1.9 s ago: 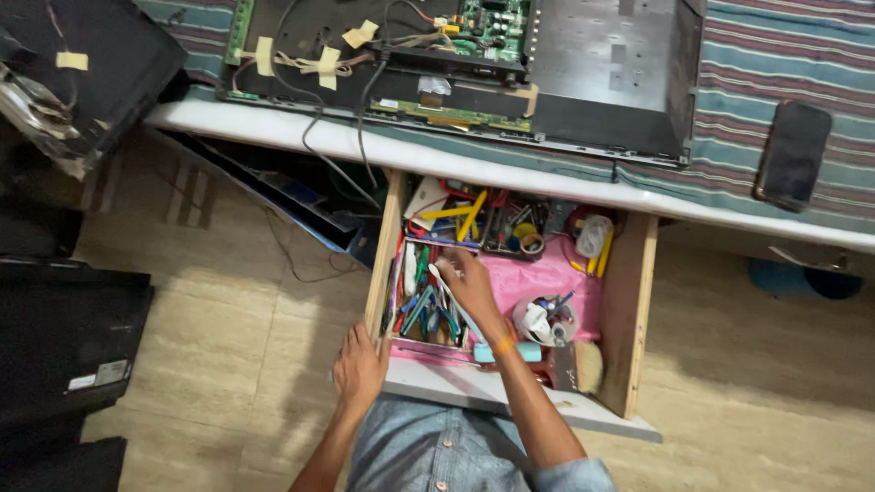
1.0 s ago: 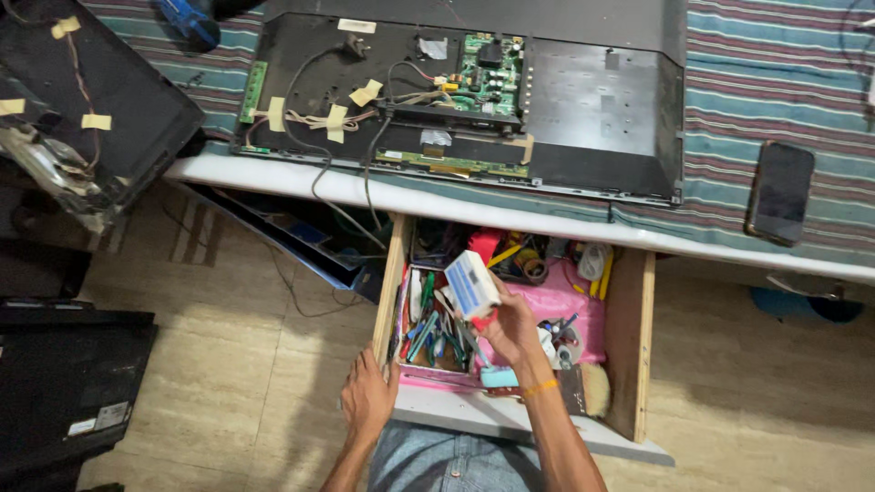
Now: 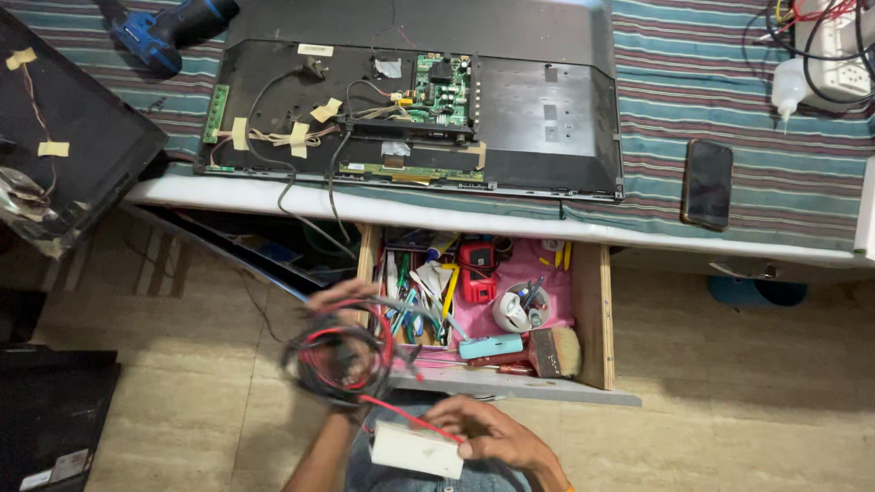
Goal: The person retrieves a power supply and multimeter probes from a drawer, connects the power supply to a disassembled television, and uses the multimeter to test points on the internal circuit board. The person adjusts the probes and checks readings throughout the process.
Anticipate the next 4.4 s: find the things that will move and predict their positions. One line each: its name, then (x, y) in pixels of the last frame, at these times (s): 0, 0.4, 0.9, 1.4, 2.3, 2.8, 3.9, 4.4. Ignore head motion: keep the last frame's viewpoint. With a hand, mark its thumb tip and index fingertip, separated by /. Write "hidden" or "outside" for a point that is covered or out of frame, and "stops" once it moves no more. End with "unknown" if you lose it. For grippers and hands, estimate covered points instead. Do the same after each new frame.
wooden drawer with grey front: (485, 312) (483, 311) (486, 284) (483, 263) stops
white LED tester power supply box: (417, 450) (321, 433) (313, 465) (353, 464) (473, 369) hidden (447, 345) (443, 333)
red and black probe leads: (339, 355) (217, 405) (223, 437) (361, 362) (454, 336) (455, 329) (450, 339) (451, 327)
black power cord with plug: (335, 366) (211, 428) (210, 453) (364, 370) (453, 342) (455, 326) (444, 356) (477, 361)
left hand: (356, 322)/(344, 283) (196, 359)/(182, 309) (196, 398)/(179, 351) (359, 342)/(346, 309) (449, 312)/(451, 311) (471, 338)/(457, 310) (461, 311)/(460, 325) (454, 298)/(450, 305)
right hand: (464, 454)/(433, 416) (514, 385)/(490, 390) (505, 316)/(494, 319) (435, 394)/(420, 350) (491, 324)/(512, 298) (474, 321)/(482, 316) (470, 344)/(482, 324) (524, 387)/(509, 387)

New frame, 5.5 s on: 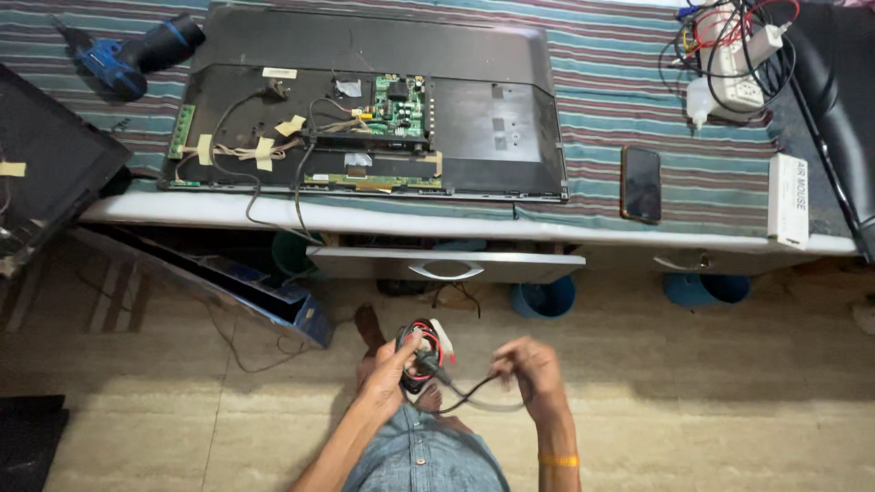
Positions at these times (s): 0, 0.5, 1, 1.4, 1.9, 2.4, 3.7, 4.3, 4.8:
white LED tester power supply box: (440, 340) (409, 318) (427, 289) (432, 386) (535, 315) (692, 306) (378, 214) (351, 247) (245, 219)
red and black probe leads: (421, 353) (394, 307) (442, 332) (408, 345) (450, 330) (542, 334) (462, 318) (441, 317) (390, 262)
black power cord with plug: (472, 390) (485, 360) (453, 332) (416, 336) (429, 352) (455, 344) (450, 368) (451, 364) (414, 320)
left hand: (419, 335)/(420, 346) (393, 296)/(396, 315) (443, 314)/(438, 332) (401, 327)/(409, 343) (404, 363)/(403, 350) (392, 378)/(381, 366) (415, 189)/(444, 205) (382, 180)/(409, 180) (261, 142)/(296, 135)
right hand: (517, 345)/(497, 348) (477, 370)/(473, 358) (437, 339)/(474, 280) (428, 342)/(417, 327) (548, 308)/(547, 277) (812, 262)/(853, 248) (468, 354)/(471, 344) (465, 393)/(441, 373) (551, 403)/(546, 388)

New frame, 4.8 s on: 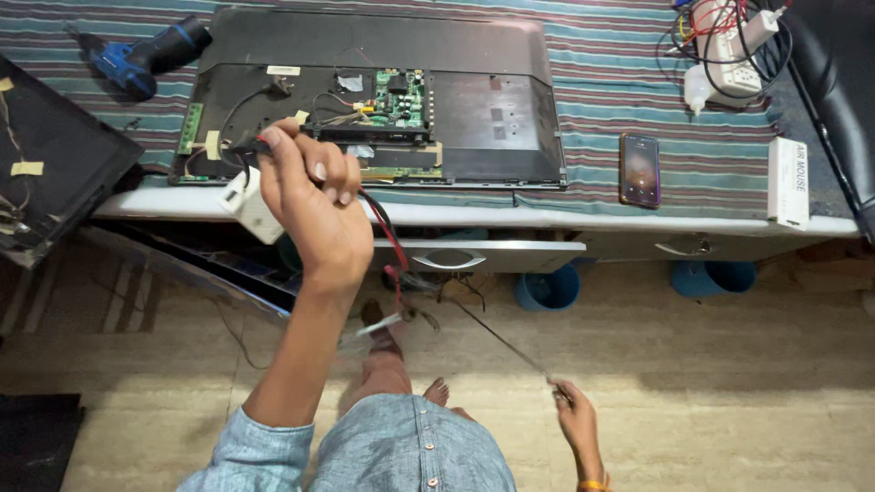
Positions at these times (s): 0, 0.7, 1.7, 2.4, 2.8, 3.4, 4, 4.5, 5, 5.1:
white LED tester power supply box: (253, 205) hidden (200, 223) (271, 266) (459, 264) (307, 246) (409, 299) (413, 309) (502, 316) (486, 322)
red and black probe leads: (394, 253) (392, 269) (402, 260) (397, 304) (443, 291) (367, 290) (413, 335) (426, 372) (422, 368) (410, 361)
black power cord with plug: (417, 301) (424, 317) (463, 342) (458, 336) (438, 335) (408, 334) hidden hidden (415, 336) (415, 334)
left hand: (267, 131)/(300, 123) (266, 142)/(315, 150) (189, 134)/(246, 140) (321, 210)/(343, 213) (470, 302)/(474, 279) (371, 273)/(376, 275) (400, 311)/(419, 319) (436, 390)/(432, 423) (400, 359)/(407, 359) (389, 353)/(395, 325)
right hand: (557, 393)/(552, 378) (450, 304)/(445, 289) (496, 343)/(495, 324) (623, 362)/(600, 338) (473, 299)/(470, 275) (523, 397)/(526, 403) (568, 353)/(554, 346) (428, 333)/(424, 303) (513, 299)/(496, 278) (512, 302)/(514, 288)

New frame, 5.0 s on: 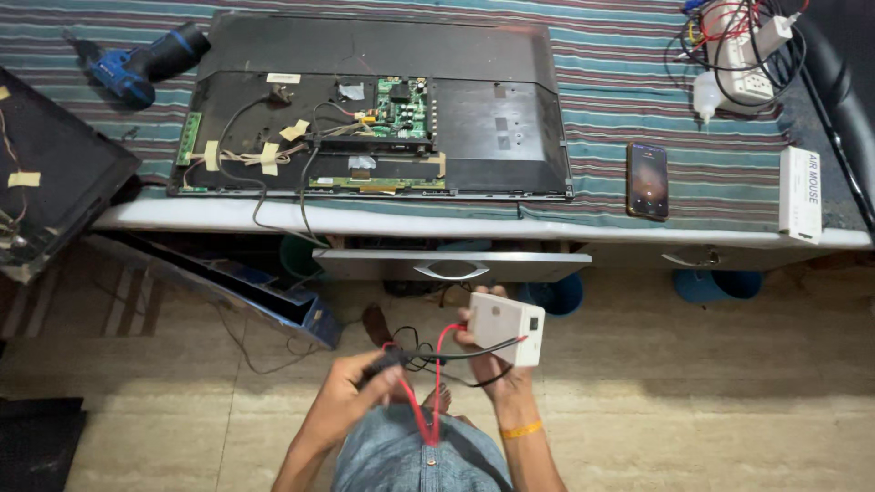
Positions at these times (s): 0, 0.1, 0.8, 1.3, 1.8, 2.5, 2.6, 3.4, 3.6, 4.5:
white LED tester power supply box: (506, 328) (490, 335) (416, 384) (427, 380) (401, 346) (405, 353) (407, 355) (439, 383) (443, 337) (482, 266)
red and black probe leads: (424, 383) (412, 374) (450, 421) (464, 381) (466, 386) (450, 374) (451, 374) (478, 406) (495, 362) (496, 175)
black power cord with plug: (417, 348) (417, 347) hidden hidden hidden hidden hidden hidden hidden (483, 375)
left hand: (401, 374)/(409, 372) (391, 366)/(397, 337) (400, 321)/(413, 338) (403, 316)/(424, 341) (365, 288)/(390, 310) (372, 295)/(398, 318) (373, 296)/(397, 319) (405, 325)/(419, 339) (392, 280)/(414, 294) (458, 258)/(509, 247)
right hand: (517, 312)/(500, 290) (516, 316)/(517, 300) (441, 354)/(429, 346) (462, 350)/(447, 367) (496, 356)/(496, 334) (462, 360)/(452, 344) (478, 361)/(455, 344) (486, 330)/(453, 348) (558, 329)/(470, 310) (440, 406)/(440, 363)

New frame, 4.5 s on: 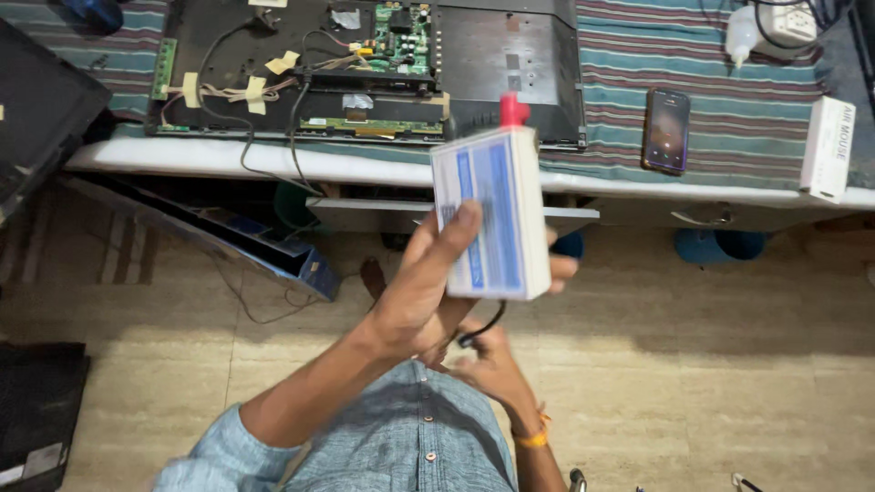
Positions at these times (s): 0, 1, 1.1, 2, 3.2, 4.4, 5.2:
white LED tester power supply box: (489, 215) (466, 321) (485, 345) outside outside stops
red and black probe leads: (509, 112) (509, 273) (532, 303) outside (434, 103) (411, 115) (342, 67)
black power cord with plug: (481, 328) (523, 345) (549, 351) (501, 313) (598, 134) (655, 92) (655, 92)
left hand: (463, 204)/(517, 195) (465, 327)/(478, 282) (489, 350)/(499, 315) outside (434, 5)/(431, 9) (385, 214)/(388, 223) (316, 105)/(338, 95)
right hand: (437, 357)/(438, 316) (498, 337)/(514, 323) (516, 335)/(538, 323) (565, 364)/(569, 366) (784, 38)/(794, 49) outside (511, 98)/(511, 79)

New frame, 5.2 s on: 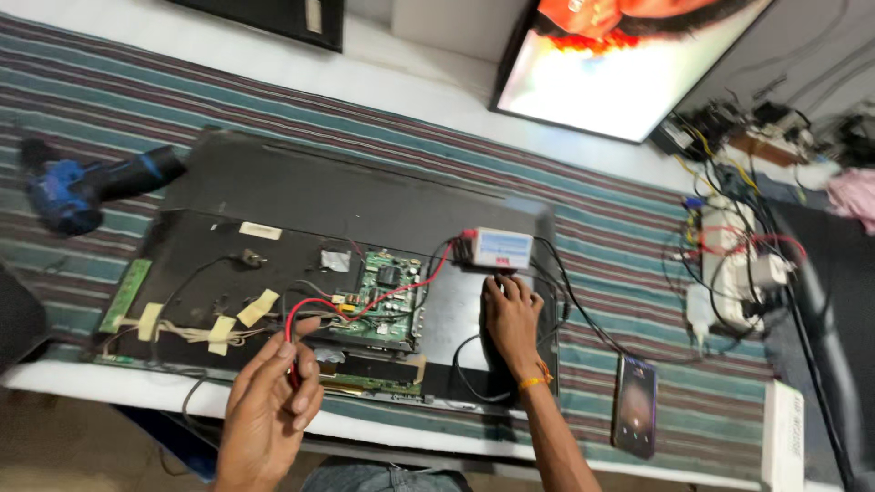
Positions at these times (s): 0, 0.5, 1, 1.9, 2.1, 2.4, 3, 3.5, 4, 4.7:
red and black probe leads: (321, 303) (328, 321) (387, 371) (389, 309) (410, 327) (578, 289) (536, 245) (444, 236) (426, 226) (410, 231)
left hand: (284, 350)/(312, 327) (313, 356)/(338, 333) (354, 422)/(354, 394) (424, 440)/(427, 408) (435, 437)/(440, 427) (394, 349)/(409, 334) (368, 230)/(359, 234) stops
right hand: (489, 299)/(490, 281) (421, 370)/(420, 327) (406, 374)/(389, 374) (438, 336)/(393, 338) (434, 344)/(409, 341) (574, 305)/(557, 321) (524, 268)/(521, 269) (442, 253)/(450, 251) (433, 246)/(438, 228) (412, 251)/(409, 236)

